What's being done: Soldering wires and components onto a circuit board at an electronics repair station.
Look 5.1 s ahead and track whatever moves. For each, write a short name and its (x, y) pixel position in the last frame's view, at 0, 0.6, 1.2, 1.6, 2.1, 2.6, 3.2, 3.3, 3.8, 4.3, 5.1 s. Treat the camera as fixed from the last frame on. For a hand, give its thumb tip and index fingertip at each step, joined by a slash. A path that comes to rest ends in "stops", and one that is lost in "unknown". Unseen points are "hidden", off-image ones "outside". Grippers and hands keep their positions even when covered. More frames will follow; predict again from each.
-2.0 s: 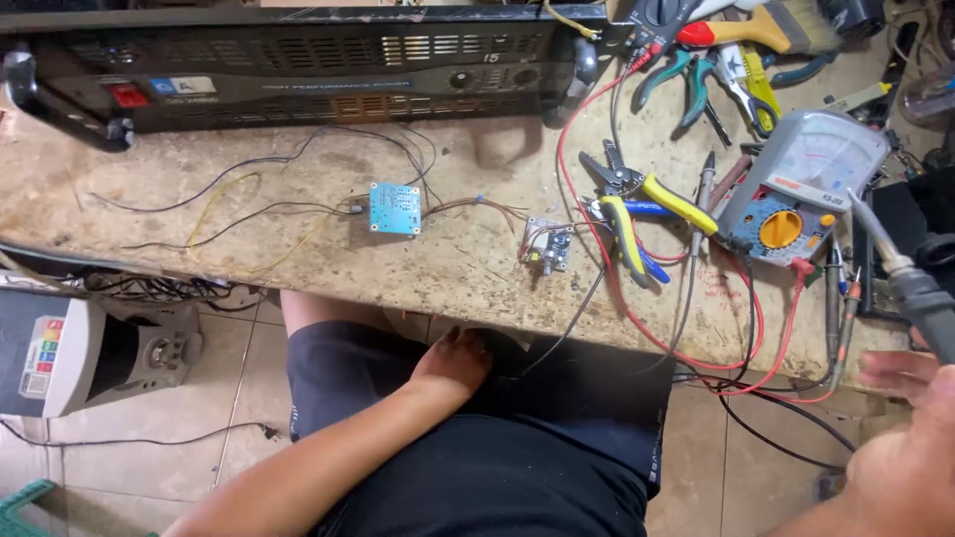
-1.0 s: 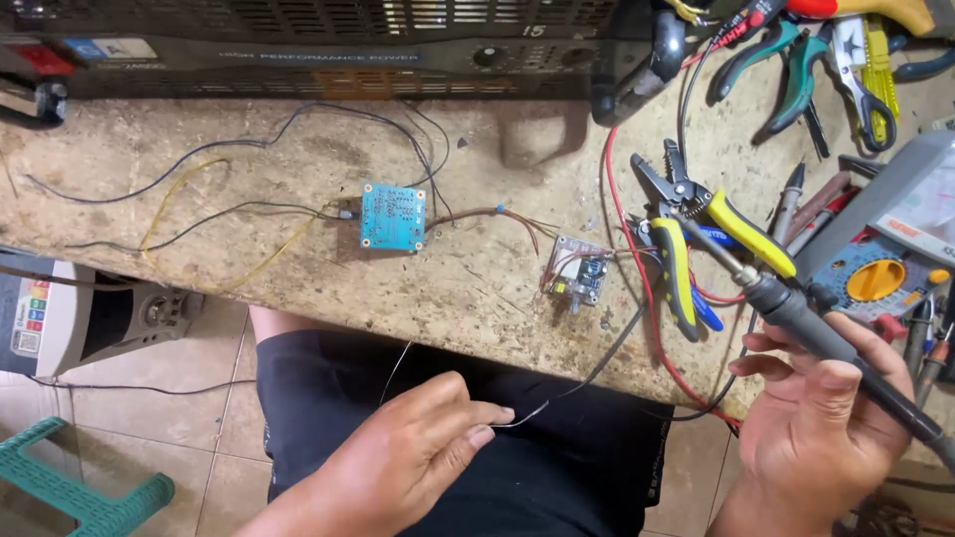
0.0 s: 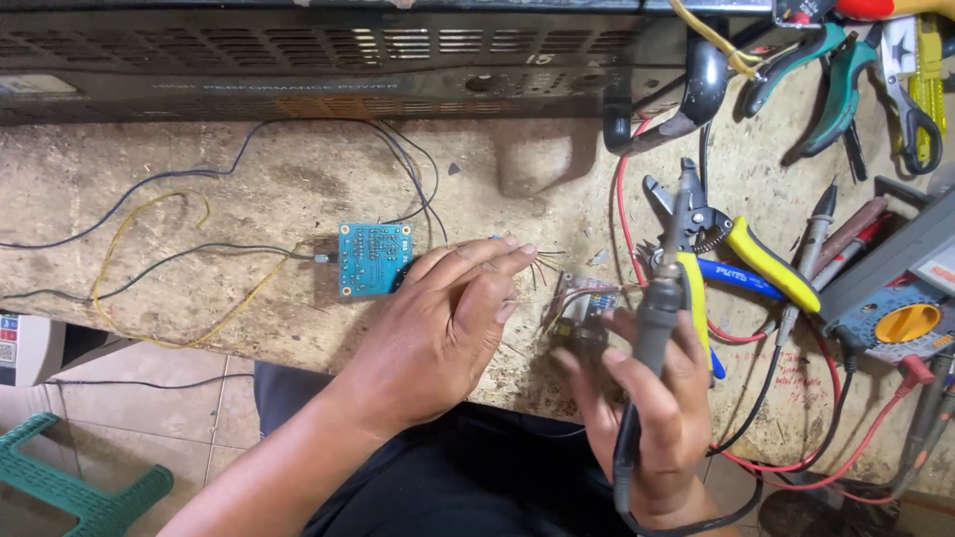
soldering iron: (652, 336) (808, 348) (704, 395) (703, 377) (701, 372) (699, 370) stops
left hand: (502, 298)/(533, 258) (503, 298)/(520, 255) stops
right hand: (561, 357)/(616, 362) (845, 362)/(800, 330) (731, 418)/(733, 395) (724, 395)/(723, 371) (726, 395)/(721, 365) (726, 395)/(716, 363) (726, 393)/(716, 361) (725, 391)/(715, 359) stops

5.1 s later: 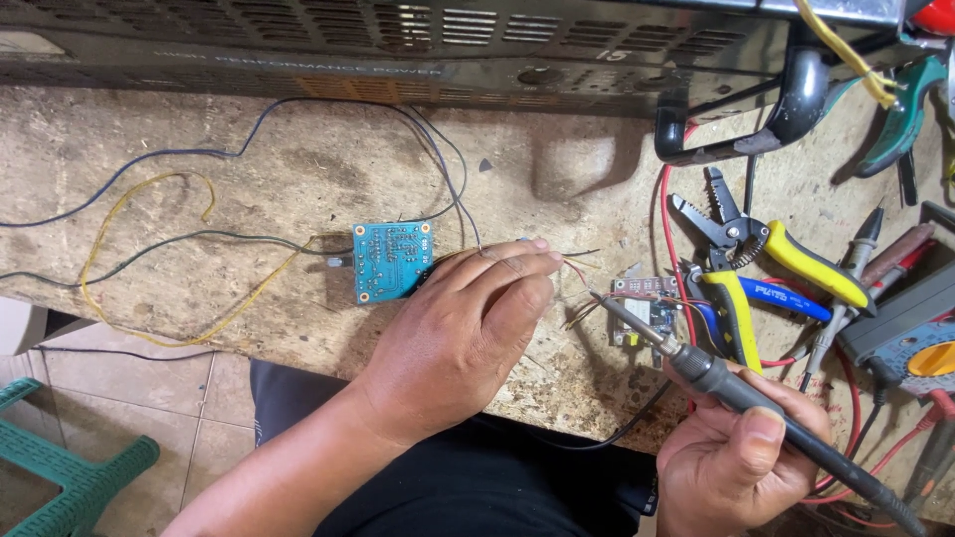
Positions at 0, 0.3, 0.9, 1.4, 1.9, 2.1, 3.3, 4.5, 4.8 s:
soldering iron: (743, 395) (743, 395) (750, 407) (741, 413) (750, 427) (745, 426) (711, 399) (732, 415) (725, 391)
blue circuit board with wires: (392, 261) (392, 261) (392, 261) (392, 261) (373, 263) (363, 266) stops
left hand: (539, 307)/(559, 272) (539, 306)/(557, 270) (538, 307)/(553, 282) (538, 307)/(552, 282) (512, 317)/(538, 283) (499, 327)/(521, 299) (500, 335)/(514, 306) (498, 329)/(519, 293) (498, 323)/(521, 290)
right hand: (768, 421)/(757, 386) (767, 417)/(756, 384) (777, 437)/(770, 396) (764, 438)/(760, 403) (791, 458)/(778, 418) (782, 457)/(773, 421) (725, 410)/(727, 387) (755, 436)/(748, 402) (742, 407)/(740, 377)

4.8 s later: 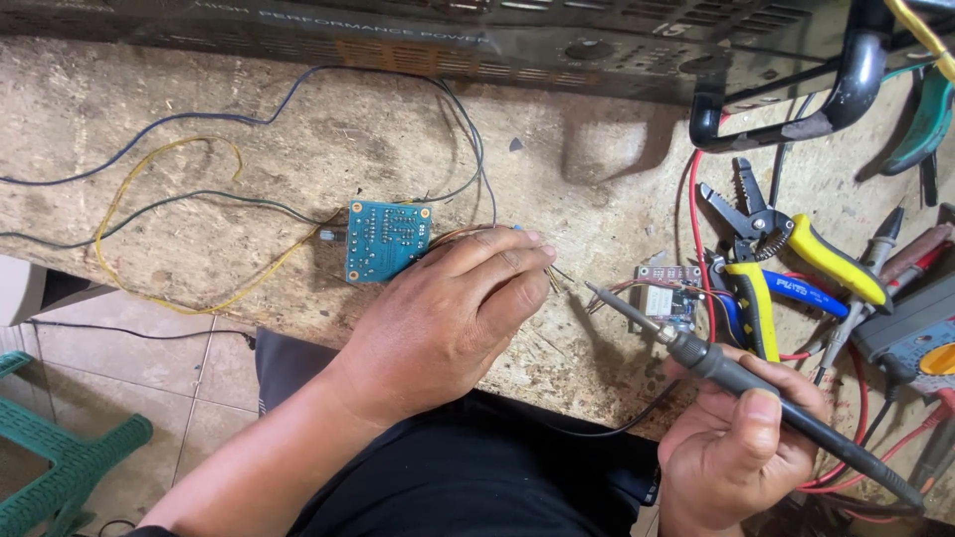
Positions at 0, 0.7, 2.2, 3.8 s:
soldering iron: (743, 382) (742, 370) (755, 382) outside
left hand: (524, 305)/(549, 273) (525, 304)/(551, 273) (519, 303)/(549, 271) (551, 383)/(557, 355)
right hand: (761, 398)/(757, 369) (759, 384)/(750, 351) (779, 395)/(769, 366) outside

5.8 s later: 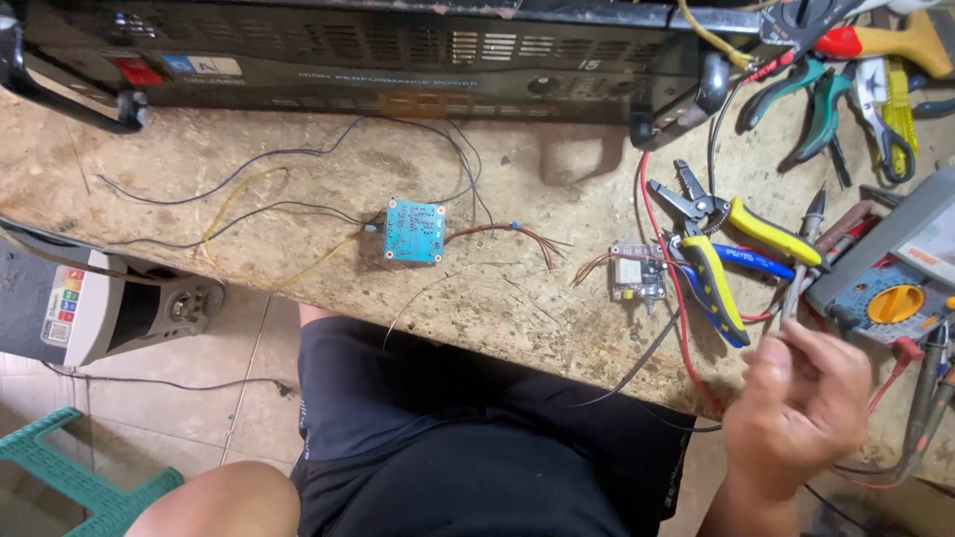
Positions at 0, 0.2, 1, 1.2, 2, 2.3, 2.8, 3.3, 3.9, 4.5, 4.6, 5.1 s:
blue circuit board with wires: (415, 231) (415, 231) (405, 235) (408, 238) (464, 260) (450, 261) (476, 307) (485, 315) (482, 285) stops
dark circuit board with knob: (637, 273) (637, 273) (641, 320) (596, 294) (605, 287) (601, 287) (605, 285) stops
right hand: (779, 343)/(790, 332) (667, 314)/(695, 301) (646, 351)/(669, 323) (595, 329)/(624, 306) (598, 320)/(629, 301) (596, 321)/(625, 301) (606, 317)/(630, 297) (642, 335)/(638, 314) (602, 326)/(588, 331) (619, 347)/(619, 318) (628, 350)/(628, 324) (624, 326)/(658, 284)

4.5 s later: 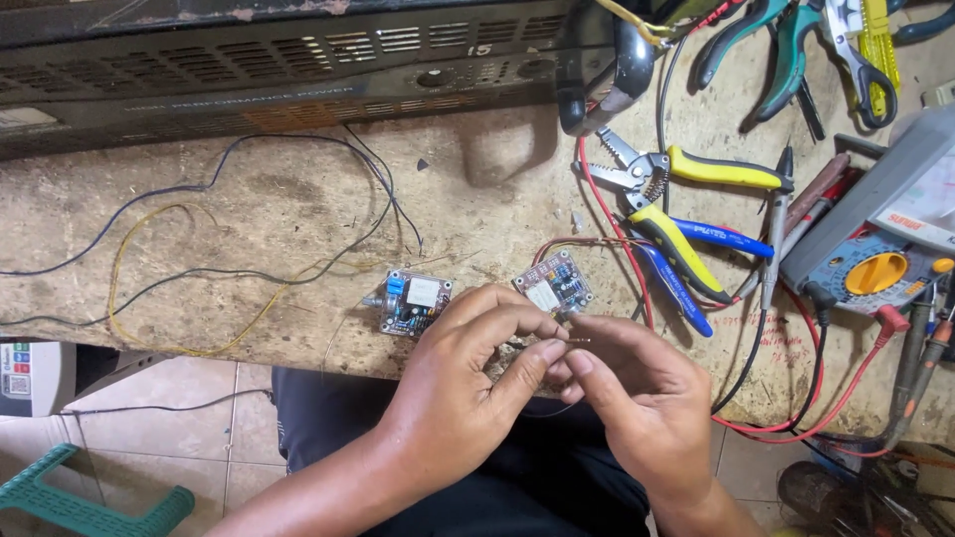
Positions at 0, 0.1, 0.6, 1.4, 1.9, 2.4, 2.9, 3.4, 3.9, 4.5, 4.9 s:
dark circuit board with knob: (552, 288) (552, 288) (552, 288) (645, 305) (632, 308) (623, 325) (622, 325) (624, 344) (614, 310) (598, 331) (595, 337)
left hand: (557, 343)/(558, 336) (557, 350)/(556, 344) (542, 351)/(541, 342) (557, 346)/(554, 338) (545, 328)/(538, 322) (557, 315)/(550, 310) (561, 316)/(559, 306) (570, 331)/(566, 323) (558, 329)/(554, 320) (571, 330)/(563, 336) (569, 332)/(558, 340)
right hand: (569, 362)/(569, 328) (579, 364)/(579, 333) (575, 336)/(606, 286) (623, 327)/(693, 294) (613, 337)/(681, 309) (604, 359)/(677, 328) (604, 360)/(674, 330) (613, 349)/(643, 319) (643, 314)/(646, 269) (624, 327)/(633, 312) (630, 344)/(635, 308)

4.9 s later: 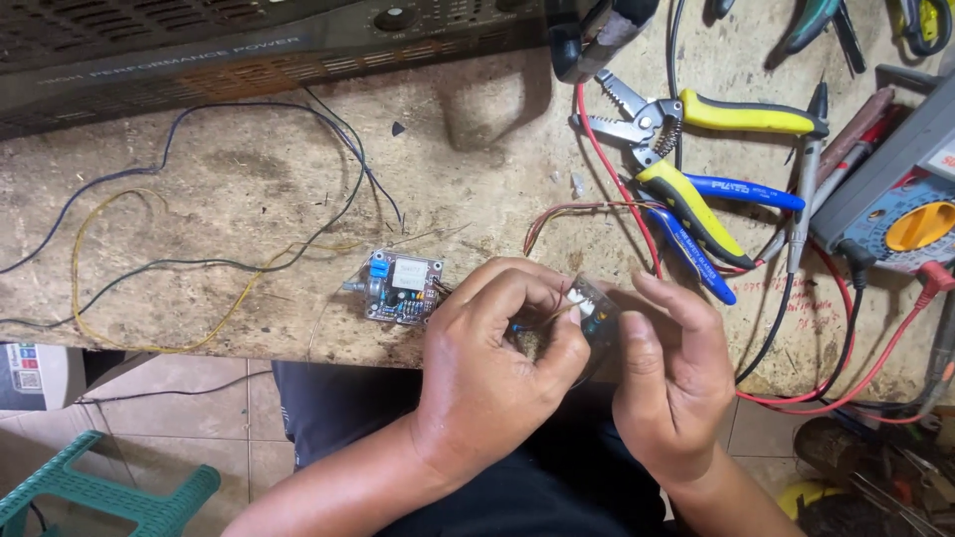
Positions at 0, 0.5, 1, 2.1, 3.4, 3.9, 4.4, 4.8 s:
left hand: (565, 312)/(552, 322) (564, 311)/(551, 317) (561, 310)/(548, 320) (577, 332)/(578, 331) (558, 308)/(554, 314) (556, 310)/(556, 318) (565, 298)/(568, 300) (571, 301)/(572, 299)
right hand: (634, 321)/(640, 281) (630, 326)/(643, 286) (630, 327)/(642, 287) (603, 356)/(617, 359) (600, 319)/(617, 312) (598, 323)/(617, 318) (595, 335)/(610, 324) (596, 334)/(612, 325)

